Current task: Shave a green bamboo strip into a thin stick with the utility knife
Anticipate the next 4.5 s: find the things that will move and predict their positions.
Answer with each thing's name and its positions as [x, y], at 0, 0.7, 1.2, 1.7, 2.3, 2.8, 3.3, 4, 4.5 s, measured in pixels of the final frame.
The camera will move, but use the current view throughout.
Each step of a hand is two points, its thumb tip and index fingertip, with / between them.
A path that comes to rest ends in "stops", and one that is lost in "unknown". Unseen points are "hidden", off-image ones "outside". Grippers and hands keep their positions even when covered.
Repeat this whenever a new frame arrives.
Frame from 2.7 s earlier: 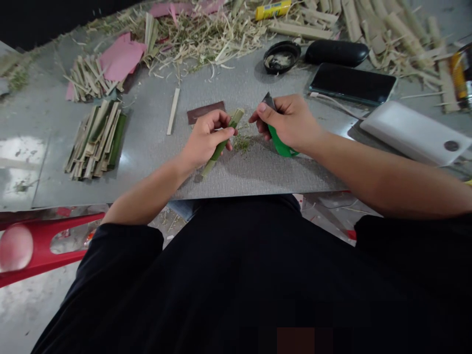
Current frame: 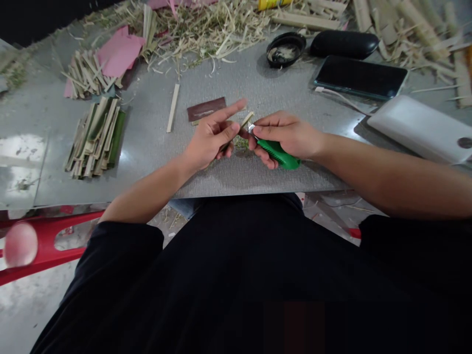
green utility knife: [272, 148] [278, 132] [274, 146] [275, 145] [277, 146] [275, 146] [277, 148] [276, 152] [278, 155]
green bamboo strip: [227, 143] [229, 142] [229, 144] [230, 144] [230, 144] [230, 144] [228, 153] [224, 156] [224, 156]
left hand: [242, 122]/[247, 103] [246, 125]/[253, 114] [249, 124]/[248, 120] [248, 125]/[249, 119] [248, 125]/[247, 120] [248, 123]/[247, 120] [243, 130]/[242, 130] [240, 138]/[243, 135] [238, 145]/[241, 140]
right hand: [237, 126]/[252, 147] [252, 102]/[261, 127] [240, 123]/[255, 141] [240, 120]/[253, 140] [240, 120]/[253, 138] [240, 111]/[254, 133] [238, 127]/[250, 144] [238, 139]/[245, 152] [240, 142]/[249, 158]

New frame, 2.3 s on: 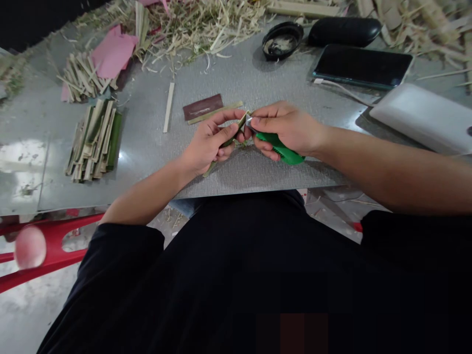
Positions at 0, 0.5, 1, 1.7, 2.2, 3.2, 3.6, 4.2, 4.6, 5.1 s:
green utility knife: [274, 143] [272, 143] [274, 145] [274, 149] [276, 152] [281, 154] [281, 155] [283, 157] [282, 159] [278, 158]
green bamboo strip: [227, 143] [227, 143] [225, 151] [222, 155] [222, 155] [229, 151] stops
left hand: [244, 122]/[243, 117] [244, 121]/[243, 117] [239, 128]/[239, 128] [237, 136]/[240, 132] [235, 144]/[238, 138] [254, 157]/[237, 150] [258, 159]/[236, 150] [256, 165]/[235, 152] [254, 165]/[238, 153] [256, 153]/[237, 149]
right hand: [235, 118]/[249, 135] [234, 108]/[250, 130] [233, 125]/[247, 142] [234, 137]/[242, 150] [237, 140]/[247, 156] [246, 150]/[255, 161] [245, 154]/[255, 163] [245, 161]/[256, 167] [245, 162]/[250, 168] [242, 156]/[251, 164]

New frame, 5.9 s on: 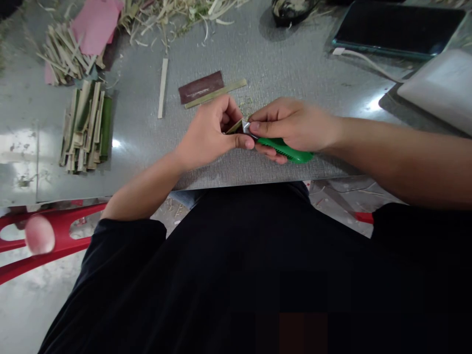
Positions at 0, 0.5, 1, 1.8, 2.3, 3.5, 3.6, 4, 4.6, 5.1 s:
green utility knife: [277, 145] [275, 148] [273, 148] [271, 150] [271, 149] [269, 142] [270, 142] [275, 133] [276, 112] [270, 140]
green bamboo strip: [229, 132] [229, 132] [228, 132] [228, 130] [228, 130] [222, 131] [222, 130] [213, 138] [224, 138] [223, 131]
left hand: [260, 150]/[233, 125] [265, 138]/[236, 123] [260, 136]/[233, 125] [258, 140]/[230, 125] [258, 147]/[228, 124] [258, 113]/[233, 118] [257, 112]/[232, 117] [237, 114]/[226, 107] [247, 124]/[236, 118] [239, 129]/[229, 113]
right hand: [234, 130]/[250, 143] [234, 129]/[248, 142] [232, 130]/[250, 142] [231, 126]/[249, 138] [228, 135]/[250, 144] [229, 103]/[250, 128] [230, 103]/[250, 129] [237, 101]/[255, 116] [229, 105]/[258, 108] [228, 114]/[248, 136]

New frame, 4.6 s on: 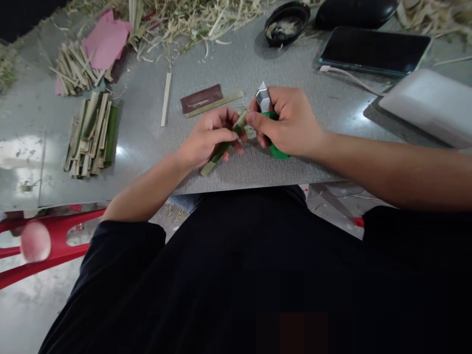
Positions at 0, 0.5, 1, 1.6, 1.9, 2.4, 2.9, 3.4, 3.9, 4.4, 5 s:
green utility knife: [270, 122] [265, 146] [265, 152] stops
green bamboo strip: [223, 145] [222, 138] [228, 134] stops
left hand: [245, 132]/[234, 127] [237, 136]/[228, 122] [255, 138]/[236, 127] [257, 134]/[238, 127] [261, 137]/[237, 129] [256, 130]/[234, 129] [254, 128]/[231, 129] [253, 142]/[233, 131] [254, 137]/[234, 131] stops
right hand: [228, 115]/[254, 118] [227, 124]/[245, 143] [222, 132]/[245, 149] [221, 127]/[245, 147] [222, 124]/[244, 149] [223, 118]/[245, 147] [223, 123]/[245, 148] [221, 127]/[245, 150] [222, 126]/[244, 147] [219, 118]/[244, 144] [221, 118]/[244, 142]

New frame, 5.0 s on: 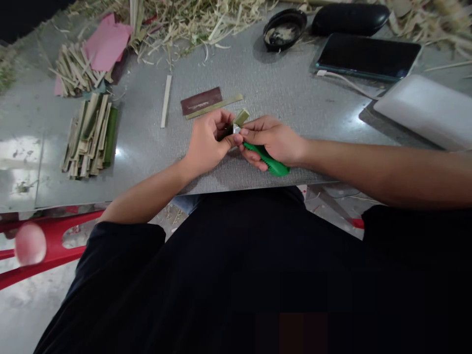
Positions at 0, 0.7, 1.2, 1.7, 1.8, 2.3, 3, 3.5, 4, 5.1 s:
right hand: [220, 120]/[243, 144] [218, 123]/[243, 145] [217, 122]/[243, 145] [221, 124]/[242, 146] [222, 127]/[242, 146] [225, 130]/[242, 146] [227, 128]/[243, 145] [224, 129]/[243, 146] [220, 125]/[244, 146] [223, 131]/[245, 149]

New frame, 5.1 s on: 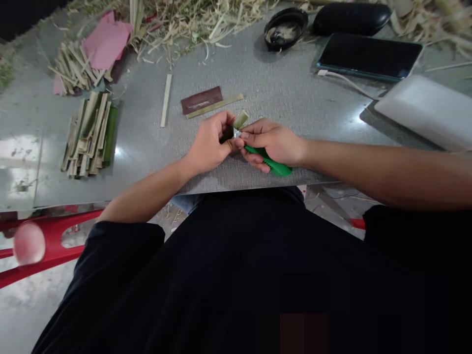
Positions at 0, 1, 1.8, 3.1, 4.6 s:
right hand: [223, 130]/[245, 148] [225, 131]/[250, 152] [220, 129]/[247, 150] [222, 141]/[245, 155] [223, 128]/[246, 148]

